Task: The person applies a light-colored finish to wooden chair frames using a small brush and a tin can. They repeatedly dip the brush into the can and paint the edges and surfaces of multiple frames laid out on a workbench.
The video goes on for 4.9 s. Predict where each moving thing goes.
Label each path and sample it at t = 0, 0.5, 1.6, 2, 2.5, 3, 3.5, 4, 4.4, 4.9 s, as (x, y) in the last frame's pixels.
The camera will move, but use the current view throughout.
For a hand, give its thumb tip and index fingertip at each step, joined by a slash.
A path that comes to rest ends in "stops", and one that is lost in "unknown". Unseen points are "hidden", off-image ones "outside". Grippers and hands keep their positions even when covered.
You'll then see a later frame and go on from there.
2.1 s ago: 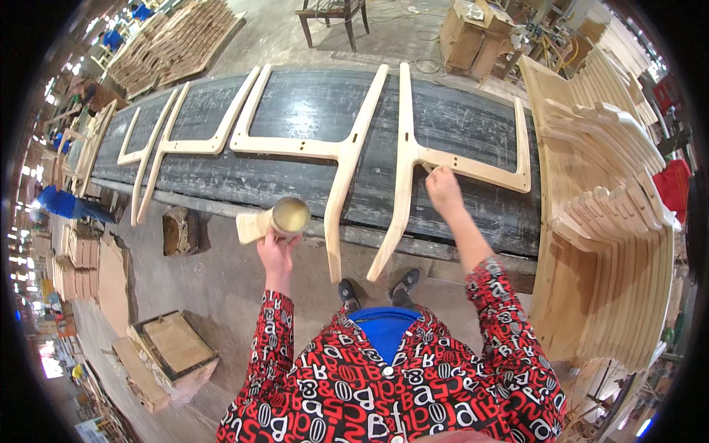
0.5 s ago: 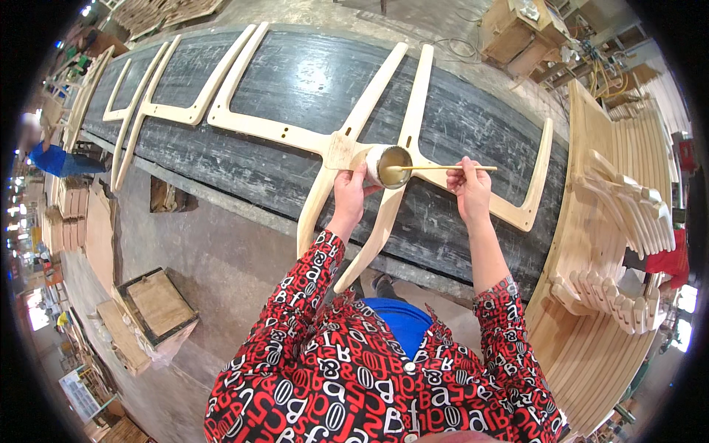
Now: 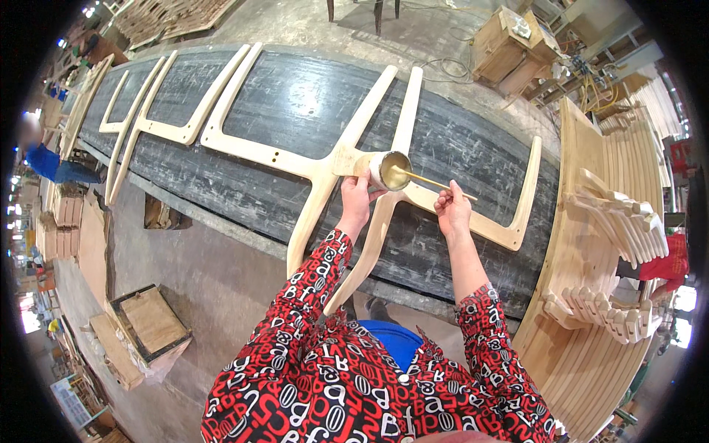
tin can with wooden paddle handle: (385, 169) (360, 175) (343, 199) (347, 196) (386, 188) (416, 189) (395, 198) (384, 212) stops
thin wooden brush: (435, 184) (437, 162) (405, 148) (408, 158) (441, 186) (468, 203) (473, 195) (456, 194) (457, 188) (451, 191)
left hand: (366, 167)/(375, 163) (342, 176)/(346, 170) (325, 203)/(332, 197) (329, 198)/(334, 192) (366, 186)/(368, 180) (398, 188)/(400, 180) (380, 200)/(381, 193) (367, 215)/(370, 207) stops
right hand: (454, 179)/(452, 189) (439, 155)/(441, 159) (399, 147)/(406, 150) (409, 159)/(407, 157) (446, 177)/(443, 184) (484, 201)/(482, 204) (480, 189)/(482, 196) (455, 190)/(462, 193) (453, 185)/(460, 188) (450, 190)/(454, 190)

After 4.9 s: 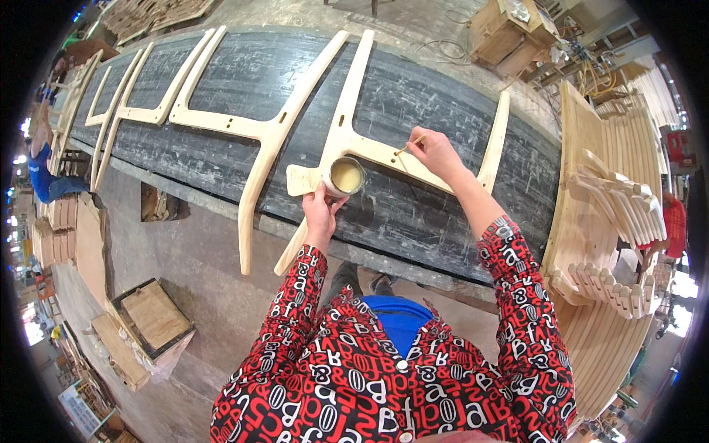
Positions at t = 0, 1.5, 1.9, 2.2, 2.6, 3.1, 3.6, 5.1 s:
tin can with wooden paddle handle: (340, 177) (403, 172) (444, 173) (475, 182) (445, 184) (423, 194) (421, 196) (423, 200)
thin wooden brush: (410, 145) (460, 175) (500, 193) (511, 202) (523, 195) (500, 194) (503, 181) (489, 192)
left hand: (321, 181)/(324, 174) (385, 171)/(385, 164) (427, 170)/(429, 163) (461, 177)/(462, 171) (433, 183)/(433, 176) (408, 195)/(410, 188) stops
right hand: (408, 144)/(413, 143) (467, 166)/(462, 172) (517, 194)/(513, 194) (527, 201)/(521, 205) (531, 190)/(528, 195) (500, 190)/(505, 193) (504, 178)/(509, 181) (491, 190)/(494, 192)

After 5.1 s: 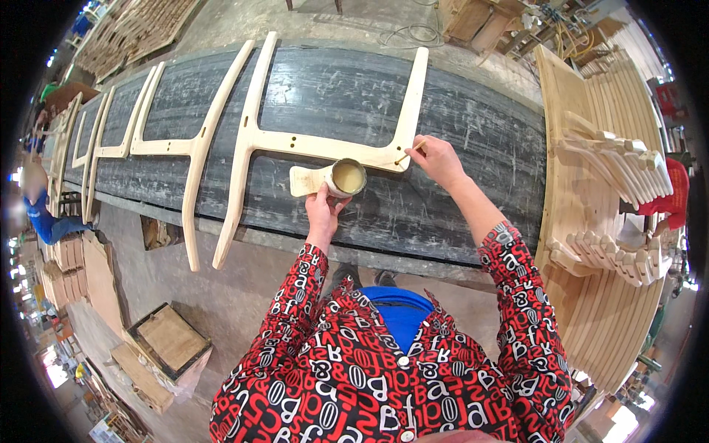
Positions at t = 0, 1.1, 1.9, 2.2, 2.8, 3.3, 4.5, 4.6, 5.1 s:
tin can with wooden paddle handle: (342, 178) (362, 172) (330, 244) (323, 253) (319, 277) (391, 232) (395, 182) (400, 176) (379, 181)
thin wooden brush: (411, 152) (592, 166) (619, 161) (571, 248) (559, 264) (551, 274) (453, 183) (451, 177) (456, 160)
pale wooden chair side frame: hidden (645, 168) (645, 173) (656, 181) (487, 172) (463, 191) stops
left hand: (324, 182)/(326, 173) (345, 177)/(345, 168) (318, 249)/(316, 240) (307, 261)/(311, 250) (304, 286)/(303, 273) (374, 238)/(371, 226) (376, 187)/(378, 179) (382, 180)/(383, 172) (363, 187)/(362, 179)
right hand: (412, 149)/(417, 151) (625, 171)/(621, 166) (654, 161)/(652, 159) (618, 227)/(615, 224) (525, 319)/(524, 304) (571, 257)/(563, 255) (464, 180)/(462, 177) (464, 173)/(462, 175) (462, 152)/(462, 158)

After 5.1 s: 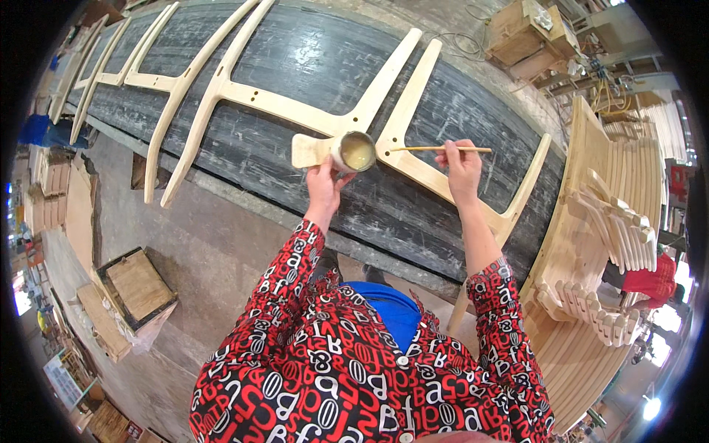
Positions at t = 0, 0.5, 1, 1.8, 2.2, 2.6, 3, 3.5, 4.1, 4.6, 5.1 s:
tin can with wooden paddle handle: (349, 153) (318, 171) (323, 171) (323, 173) (321, 176) (345, 170) (404, 174) (439, 186) (416, 184) (396, 186) (396, 187)
thin wooden brush: (440, 148) (416, 141) (422, 129) (420, 137) (405, 140) (427, 161) (462, 188) (483, 214) (500, 212) (491, 206) (481, 202)
left hand: (329, 155)/(332, 147) (298, 175)/(301, 167) (302, 175)/(304, 167) (302, 177)/(304, 168) (302, 181)/(303, 172) (325, 172)/(327, 163) (384, 173)/(385, 164) (424, 183)/(425, 173) (401, 183)/(402, 174) (378, 186)/(382, 178) (380, 187)/(384, 180)
right hand: (450, 141)/(448, 148) (415, 135)/(421, 140) (420, 124)/(426, 130) (418, 137)/(424, 138) (399, 142)/(407, 142) (429, 163)/(429, 160) (468, 182)/(465, 187) (498, 214)/(494, 214) (505, 208)/(503, 215) (492, 201)/(495, 207) (481, 198)/(486, 204)

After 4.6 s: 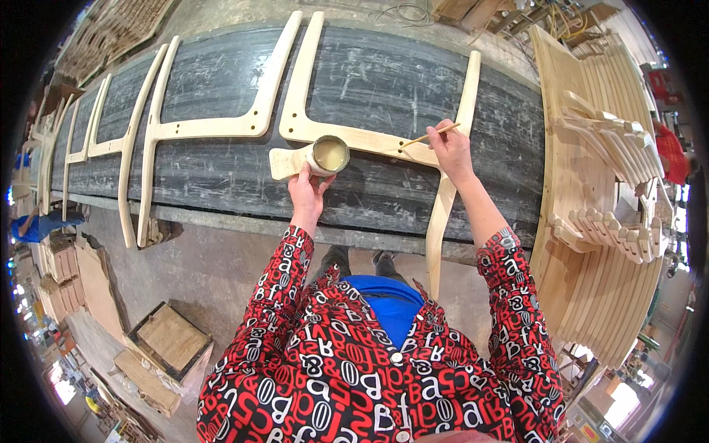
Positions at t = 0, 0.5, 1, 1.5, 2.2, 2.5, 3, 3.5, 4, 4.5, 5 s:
tin can with wooden paddle handle: (325, 156) (325, 157) (333, 157) (351, 161) (415, 160) (433, 148) (408, 146) (377, 168) (373, 173) (359, 179) (340, 177)
thin wooden brush: (430, 135) (416, 135) (425, 144) (428, 160) (471, 170) (480, 162) (495, 148) (470, 145) (465, 140) (469, 146) (594, 149)
left hand: (305, 163)/(309, 154) (306, 163)/(311, 156) (314, 162)/(318, 154) (332, 165)/(333, 156) (397, 163)/(397, 154) (418, 148)/(420, 142) (391, 147)/(396, 143) (359, 172)/(362, 165) (356, 178)/(359, 170) (344, 183)/(346, 175) (328, 183)/(331, 175)
right hand: (428, 129)/(436, 135) (414, 131)/(423, 135) (423, 141)/(431, 147) (430, 161)/(428, 157) (491, 167)/(487, 168) (497, 161)/(494, 164) (501, 141)/(500, 147) (466, 140)/(472, 143) (463, 139)/(469, 141) (476, 149)/(471, 148) (611, 150)/(602, 149)

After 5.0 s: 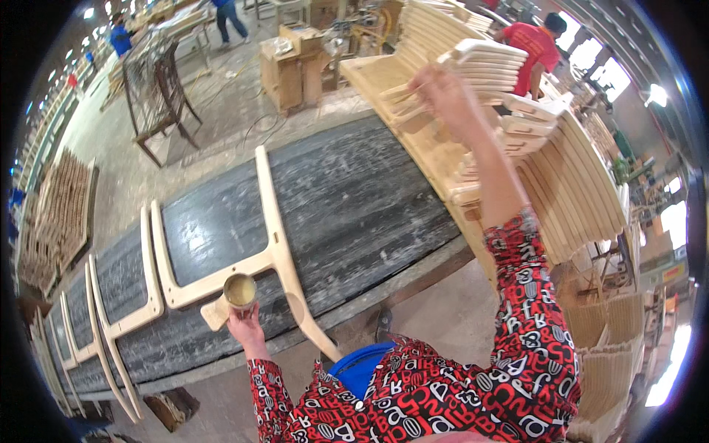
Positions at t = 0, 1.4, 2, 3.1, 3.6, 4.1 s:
tin can with wooden paddle handle: (237, 293) (250, 301) (263, 346) (316, 247) (302, 216) (287, 224)
thin wooden brush: (408, 95) hidden (404, 159) (351, 208) (337, 191) (324, 170)
pale wooden chair side frame: (456, 61) (460, 101) (381, 184) (376, 199) stops
left hand: (228, 304)/(230, 296) (242, 326)/(238, 319) (259, 361)/(255, 355) (304, 261)/(300, 254) (290, 228)/(288, 222) (278, 236)/(276, 234)
right hand: (423, 76)/(420, 86) (462, 113)/(458, 94) (388, 190)/(382, 176) (352, 193)/(353, 203) (342, 177)/(347, 186) (320, 167)/(324, 168)

